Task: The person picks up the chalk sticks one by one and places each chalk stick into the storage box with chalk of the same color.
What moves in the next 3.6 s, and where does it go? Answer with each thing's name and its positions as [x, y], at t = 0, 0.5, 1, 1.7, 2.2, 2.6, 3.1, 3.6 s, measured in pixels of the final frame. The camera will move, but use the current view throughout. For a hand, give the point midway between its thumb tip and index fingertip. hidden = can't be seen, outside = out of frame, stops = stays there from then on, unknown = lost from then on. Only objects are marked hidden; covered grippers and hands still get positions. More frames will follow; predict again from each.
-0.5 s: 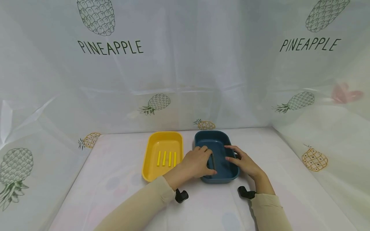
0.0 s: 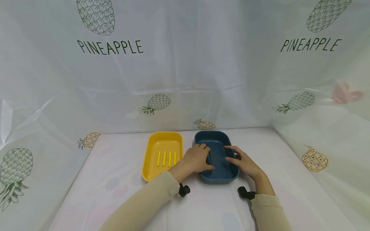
left hand: [213, 161] [213, 159] [213, 159] [213, 159] [213, 159] [214, 156] [214, 151] [204, 146]

